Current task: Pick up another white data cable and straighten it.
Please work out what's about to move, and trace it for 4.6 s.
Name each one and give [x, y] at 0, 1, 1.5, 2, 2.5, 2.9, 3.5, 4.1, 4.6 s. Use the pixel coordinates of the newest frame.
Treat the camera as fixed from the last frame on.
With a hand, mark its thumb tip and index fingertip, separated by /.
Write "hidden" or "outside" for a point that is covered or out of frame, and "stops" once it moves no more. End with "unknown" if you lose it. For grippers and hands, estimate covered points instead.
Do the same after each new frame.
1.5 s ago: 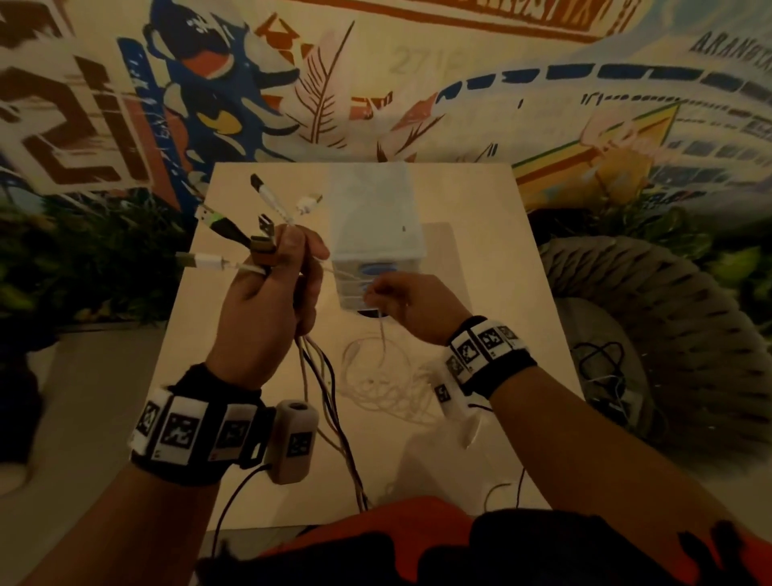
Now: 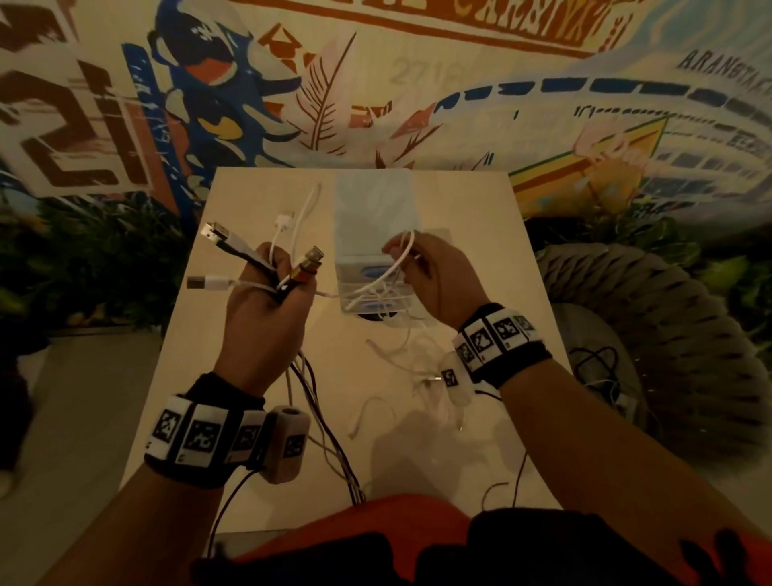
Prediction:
bundle of USB cables: [280, 308] [284, 310] [303, 324] [336, 342] [340, 344] [340, 345] [314, 343] [285, 317] [288, 306]
white data cable: [398, 260] [419, 245] [401, 258] [380, 259] [387, 275] [393, 277] [425, 240] [458, 343] [407, 349]
left hand: [310, 266]/[291, 285] [307, 269]/[294, 287] [339, 290]/[320, 302] [376, 330]/[375, 317] [376, 326]/[375, 326] [375, 326]/[366, 338] [343, 329]/[338, 339] [307, 283]/[302, 302] [302, 257]/[314, 296]
right hand: [398, 250]/[390, 252] [415, 284]/[422, 274] [420, 268]/[417, 275] [397, 267]/[392, 250] [391, 288]/[400, 287] [394, 280]/[406, 282] [482, 250]/[465, 254] [548, 376]/[548, 399] [540, 529]/[554, 548]

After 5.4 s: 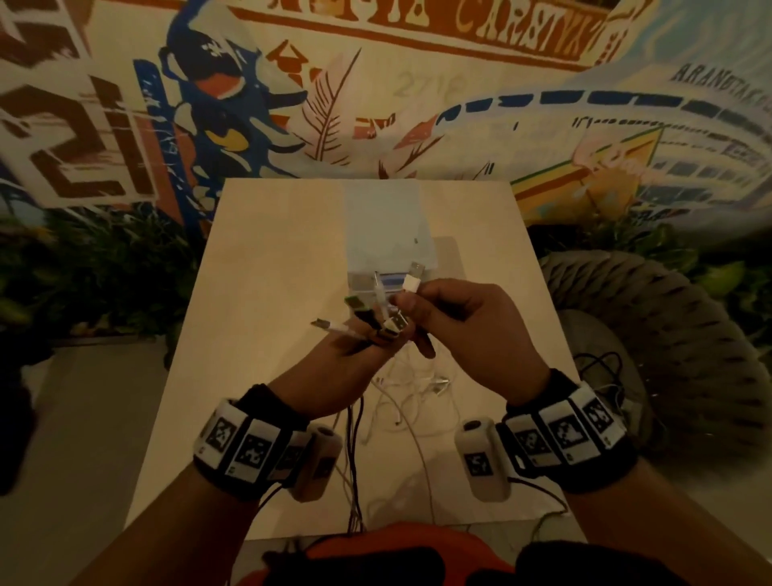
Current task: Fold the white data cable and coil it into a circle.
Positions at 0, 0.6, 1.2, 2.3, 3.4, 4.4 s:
bundle of USB cables: [365, 344] [354, 333] [371, 366] [405, 409] [326, 405] [345, 399]
left hand: [404, 323]/[413, 349] [362, 266]/[385, 265] [391, 295]/[415, 318] [418, 362]/[439, 367] [333, 316]/[320, 362] [373, 341]/[394, 363]
right hand: [409, 292]/[401, 315] [372, 382]/[396, 412] [467, 525]/[462, 493] [384, 335]/[366, 321] [403, 490]/[403, 488] [409, 346]/[406, 337]

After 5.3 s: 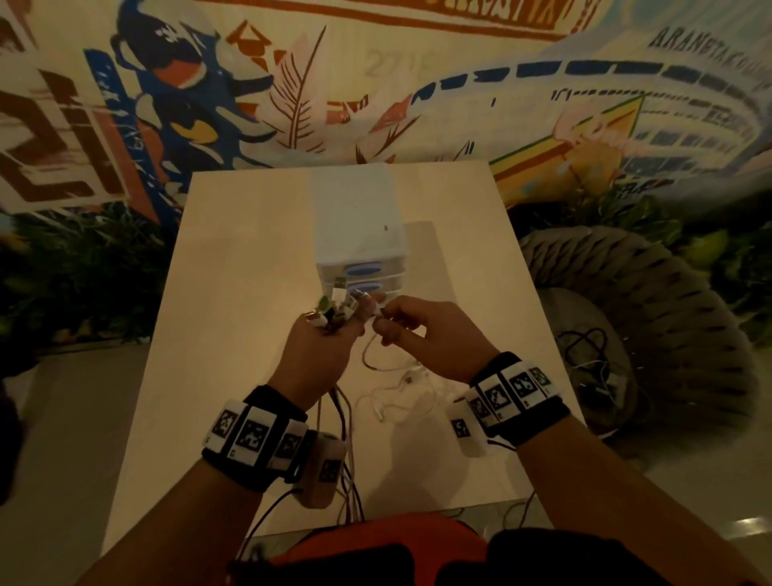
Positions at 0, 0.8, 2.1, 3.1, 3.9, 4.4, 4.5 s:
bundle of USB cables: [332, 356] [306, 344] [316, 348] [274, 360] [289, 339] [241, 324] [260, 330]
white data cable: [374, 338] [388, 320] [368, 306] [419, 278] [374, 309] [397, 305] [347, 316]
left hand: [363, 298]/[372, 315] [320, 278]/[344, 286] [336, 307]/[350, 314] [285, 317]/[295, 325] [294, 263]/[307, 282] [222, 242]/[246, 244] [238, 245]/[267, 246]
right hand: [379, 323]/[378, 323] [403, 330]/[396, 306] [384, 305]/[370, 304] [475, 255]/[460, 259] [393, 313]/[385, 318] [471, 321]/[468, 336] [477, 365]/[479, 382]

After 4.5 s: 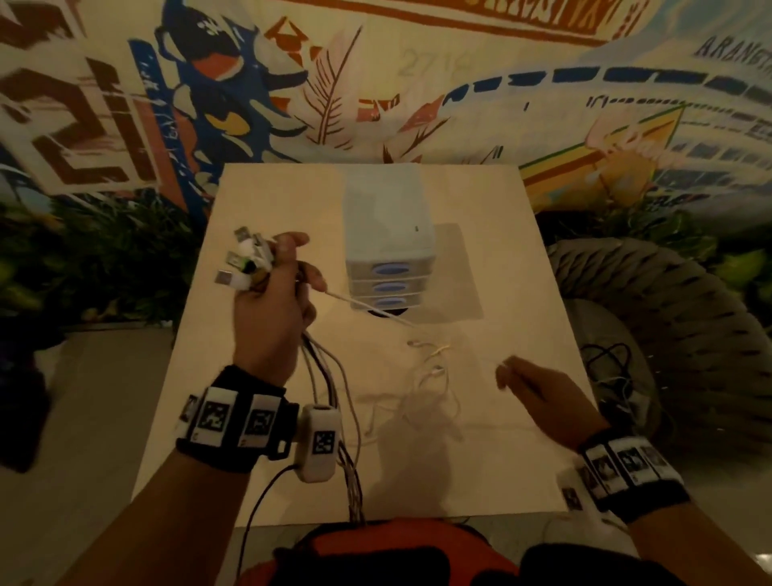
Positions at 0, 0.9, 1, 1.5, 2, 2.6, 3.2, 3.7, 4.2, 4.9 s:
bundle of USB cables: [296, 324] [378, 362] [371, 366] [339, 389] [340, 408] [335, 414] [348, 406] [377, 364] [316, 343] [360, 368]
white data cable: hidden hidden hidden [414, 398] [414, 398] [411, 383] [438, 356] [428, 345] [458, 289] [433, 330]
left hand: [280, 239]/[307, 241] [398, 277]/[413, 311] [407, 289]/[412, 318] [362, 300]/[359, 332] [352, 332]/[352, 361] [350, 341]/[351, 371] [366, 334]/[381, 361] [397, 286]/[416, 311] [324, 249]/[340, 279] [413, 310]/[412, 271]
right hand: [504, 373]/[504, 390] [386, 408]/[384, 341] [351, 392]/[347, 393] [434, 505]/[464, 524] [442, 361]/[457, 369] [433, 361]/[450, 356] [458, 299]/[458, 299] [421, 351]/[414, 361] [476, 279]/[474, 315] [429, 300]/[430, 324]

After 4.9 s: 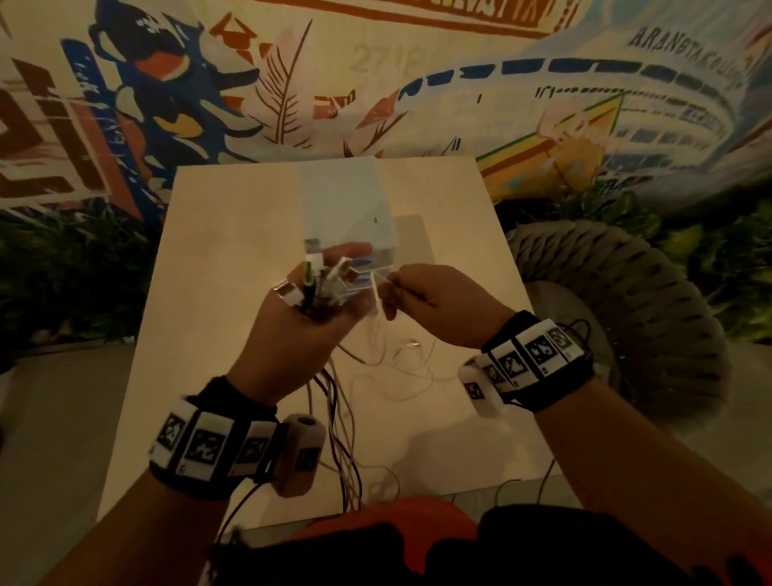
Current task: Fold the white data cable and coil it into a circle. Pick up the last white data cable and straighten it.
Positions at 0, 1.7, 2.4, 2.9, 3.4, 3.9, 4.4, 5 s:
bundle of USB cables: [320, 356] [313, 336] [302, 404] [293, 421] [306, 413] [367, 380] [321, 321] [307, 310]
white data cable: [379, 308] [354, 396] hidden hidden hidden hidden hidden hidden
white data cable: [410, 377] [410, 377] [410, 377] [398, 389] [401, 380] [431, 354] [402, 342] [430, 397]
left hand: [368, 295]/[365, 257] [313, 250]/[344, 257] [308, 320]/[331, 322] [309, 354]/[331, 367] [318, 338]/[343, 338] [405, 324]/[413, 347] [303, 226]/[329, 253] [312, 202]/[305, 218]
right hand: [385, 286]/[389, 310] [579, 570]/[558, 517] [316, 428]/[323, 441] [406, 351]/[413, 343] [414, 339]/[415, 335] [415, 299]/[406, 284] [409, 338]/[410, 376] [443, 397]/[453, 428]

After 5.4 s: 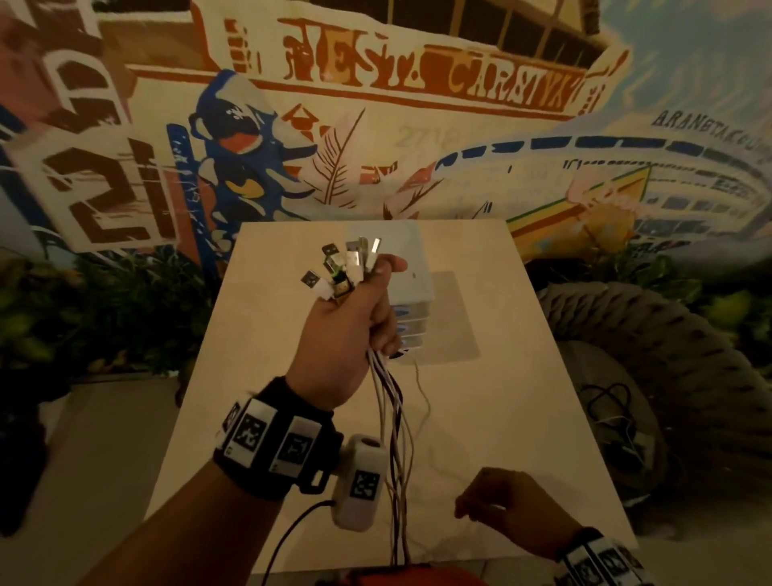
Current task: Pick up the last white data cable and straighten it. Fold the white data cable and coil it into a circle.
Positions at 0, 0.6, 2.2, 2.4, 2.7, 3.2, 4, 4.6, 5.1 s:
bundle of USB cables: [374, 353] [398, 368] [430, 409] [411, 412] [412, 370] [383, 367] [387, 366] [451, 383] [457, 402]
left hand: [379, 269]/[402, 271] [410, 282]/[433, 296] [446, 367]/[446, 357] [431, 356]/[416, 329] [436, 279]/[444, 301] [367, 257]/[373, 301] [369, 309]/[390, 304] [402, 379]/[417, 381] [425, 403]/[421, 391]
right hand: [460, 499]/[457, 508] [377, 380]/[391, 410] [358, 297]/[349, 296] [356, 320]/[332, 312] [393, 318]/[404, 233] [433, 412]/[460, 447] [420, 350]/[454, 391] [427, 333]/[423, 399] [415, 423]/[432, 421]

